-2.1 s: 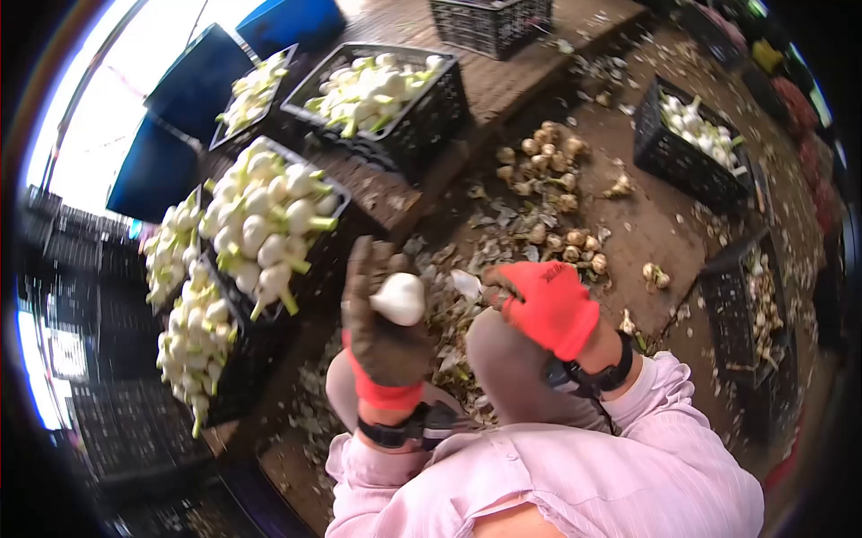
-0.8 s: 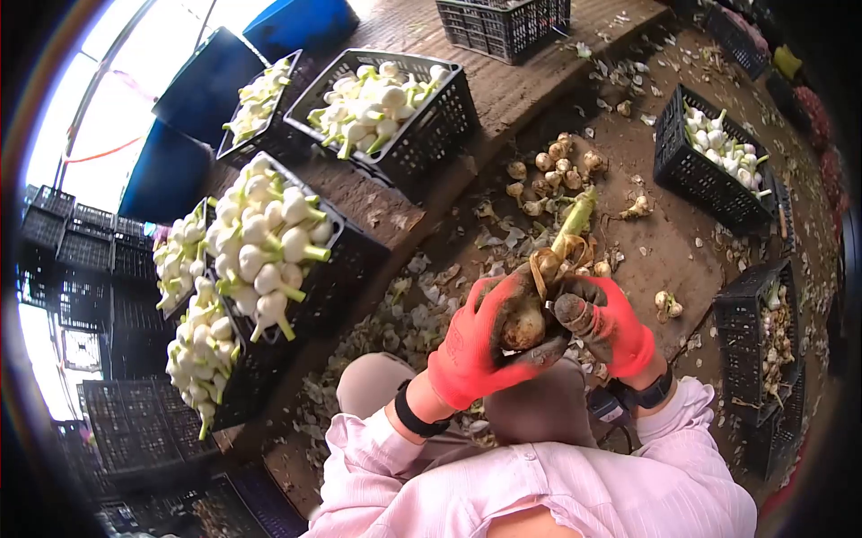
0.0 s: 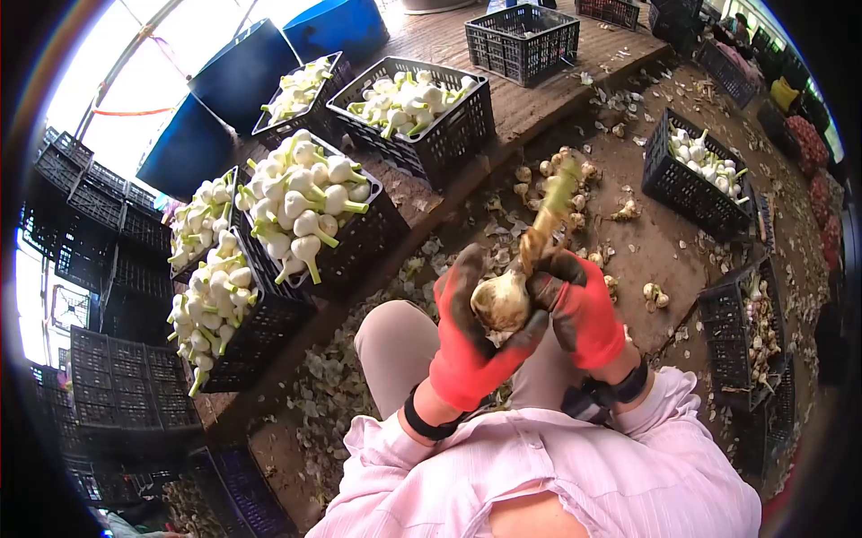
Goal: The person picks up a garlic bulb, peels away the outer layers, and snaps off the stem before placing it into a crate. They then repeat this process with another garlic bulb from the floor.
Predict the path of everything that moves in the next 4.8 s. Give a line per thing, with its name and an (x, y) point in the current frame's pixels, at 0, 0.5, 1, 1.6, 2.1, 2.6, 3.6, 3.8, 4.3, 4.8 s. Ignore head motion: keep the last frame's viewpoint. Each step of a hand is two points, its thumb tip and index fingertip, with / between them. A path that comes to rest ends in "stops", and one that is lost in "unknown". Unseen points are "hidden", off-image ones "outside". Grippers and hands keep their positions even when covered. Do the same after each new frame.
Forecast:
garlic bulb with long green stem: (501, 303) (476, 289) (451, 308) (468, 328) (435, 349) (431, 329) (440, 324) (435, 309) (471, 240) (509, 247)
left hand: (527, 325)/(478, 266) (472, 299)/(458, 262) (461, 316)/(459, 293) (466, 340)/(468, 320) (421, 360)/(440, 331) (432, 353)/(400, 294) (387, 312)/(412, 282) (391, 309)/(402, 265) (449, 222)/(444, 180) (497, 220)/(504, 205)
right hand: (533, 279)/(525, 267) (517, 291)/(513, 271) (509, 293)/(497, 274) (491, 327)/(485, 308) (562, 244)/(563, 233) (454, 346)/(446, 328) (441, 337)/(437, 304) (483, 280)/(470, 270) (532, 216)/(523, 199) (546, 235)/(534, 242)

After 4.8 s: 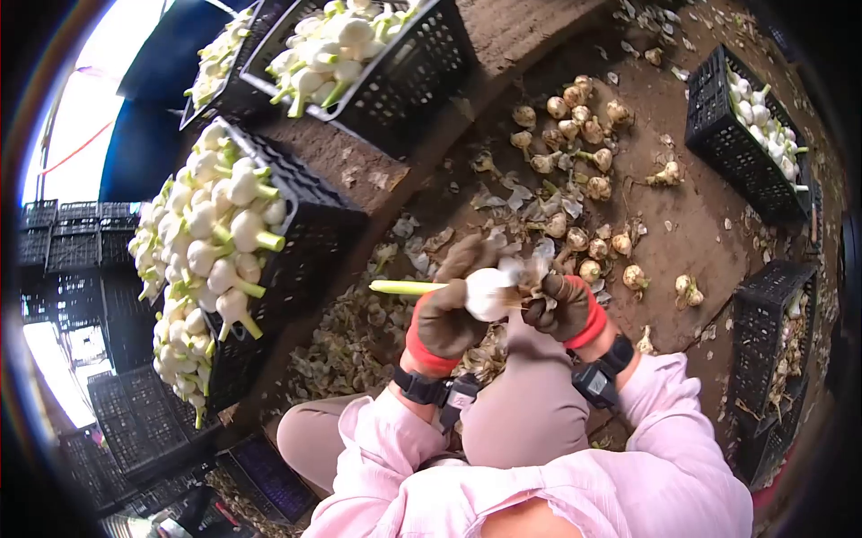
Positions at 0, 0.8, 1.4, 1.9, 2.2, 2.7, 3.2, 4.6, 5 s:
garlic bulb with long green stem: (489, 293) (438, 188) stops
garlic bulb with thick green stem: hidden (555, 237) (458, 486) outside outside outside outside (338, 488) (281, 277)
left hand: (457, 289)/(475, 241) (502, 251)/(487, 232) (497, 505)/(443, 445) outside/(386, 532) outside outside (303, 529)/(351, 525) (286, 463)/(321, 447) (235, 251)/(261, 231)
right hand: (549, 285)/(530, 288) (560, 233)/(558, 216) (502, 498)/(490, 460) outside outside outside (471, 504)/(459, 487) (403, 507)/(399, 474) (541, 305)/(537, 259)

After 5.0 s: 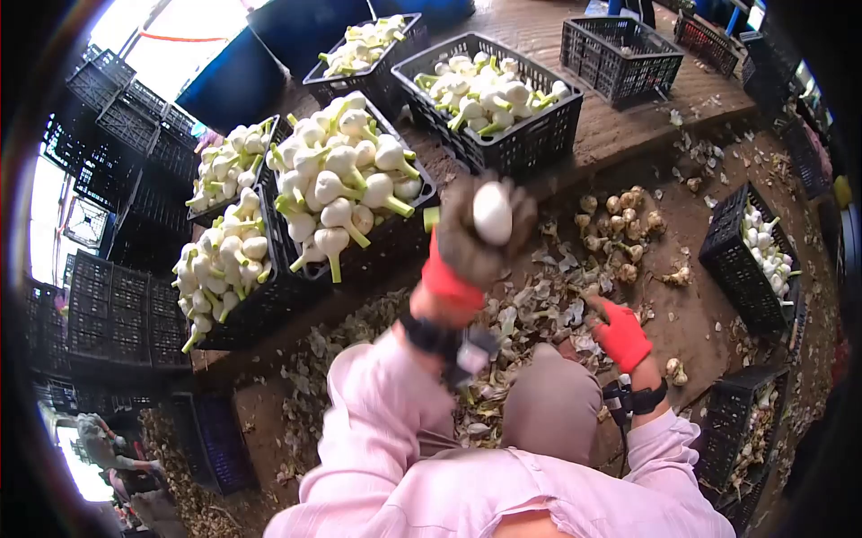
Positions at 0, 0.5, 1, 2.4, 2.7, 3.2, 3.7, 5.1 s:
small garlic bulb with green stem: hidden hidden (523, 284) (465, 460) (462, 451) (466, 466) (459, 464) (418, 470)
left hand: (469, 181)/(491, 181) (478, 263)/(467, 254) (495, 276)/(514, 264) (454, 466)/(478, 430) (468, 473)/(468, 411) (471, 480)/(464, 427) (465, 483)/(471, 429) (385, 458)/(423, 424)
right hand: (593, 320)/(597, 289) (605, 304)/(598, 300) (597, 295)/(584, 276) (508, 456)/(511, 435) (497, 458)/(496, 435) (503, 468)/(497, 450) (513, 446)/(506, 435) (450, 480)/(444, 466)

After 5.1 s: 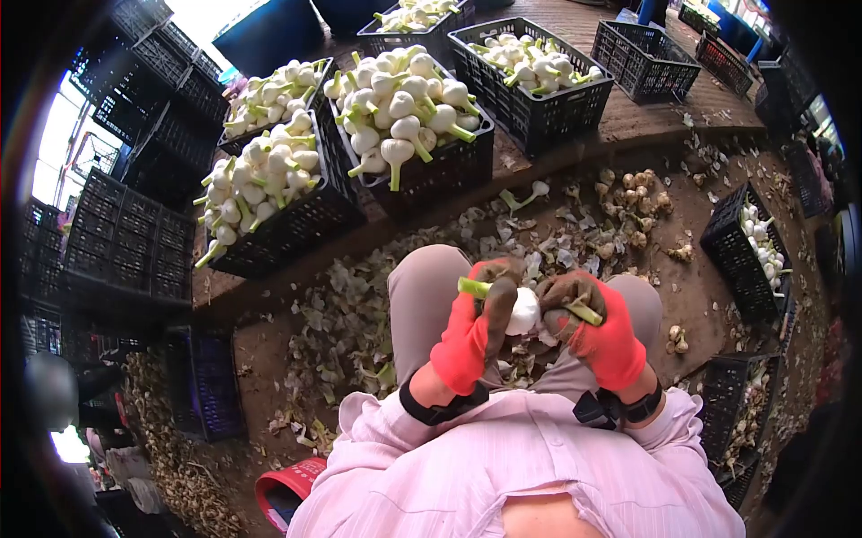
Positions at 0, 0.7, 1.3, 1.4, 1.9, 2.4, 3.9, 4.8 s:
small garlic bulb with green stem: (519, 311) (508, 293) (540, 274) (558, 263) (582, 58) hidden hidden hidden
garlic bulb with short stem: hidden hidden hidden hidden hidden hidden (646, 298) (582, 290)
left hand: (498, 282)/(515, 273) (494, 267)/(509, 259) (525, 244)/(547, 227) (536, 237)/(558, 218) (336, 233)/(346, 221) (487, 268)/(485, 243) (655, 326)/(649, 269) (588, 299)/(576, 241)
right hand: (552, 317)/(549, 297) (551, 285)/(551, 271) (542, 312)/(543, 246) (553, 295)/(559, 238) (592, 92)/(585, 89) (625, 308)/(624, 306) (682, 305)/(668, 297) (617, 295)/(614, 280)

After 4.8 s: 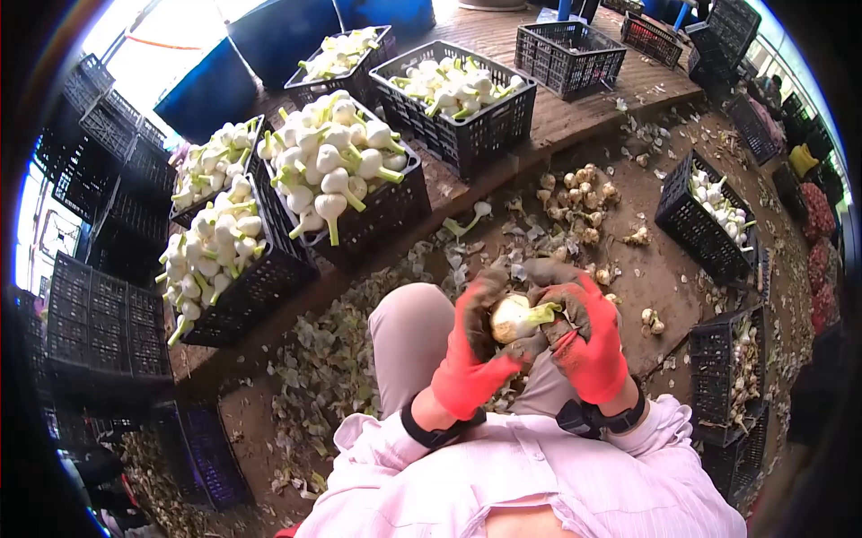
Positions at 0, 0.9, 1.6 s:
garlic bulb with short stem: (513, 319) (468, 287) (488, 318)
left hand: (518, 328)/(499, 271) (428, 256)/(491, 252) (467, 298)/(478, 269)
right hand: (550, 316)/(546, 302) (571, 301)/(543, 294) (510, 321)/(502, 298)

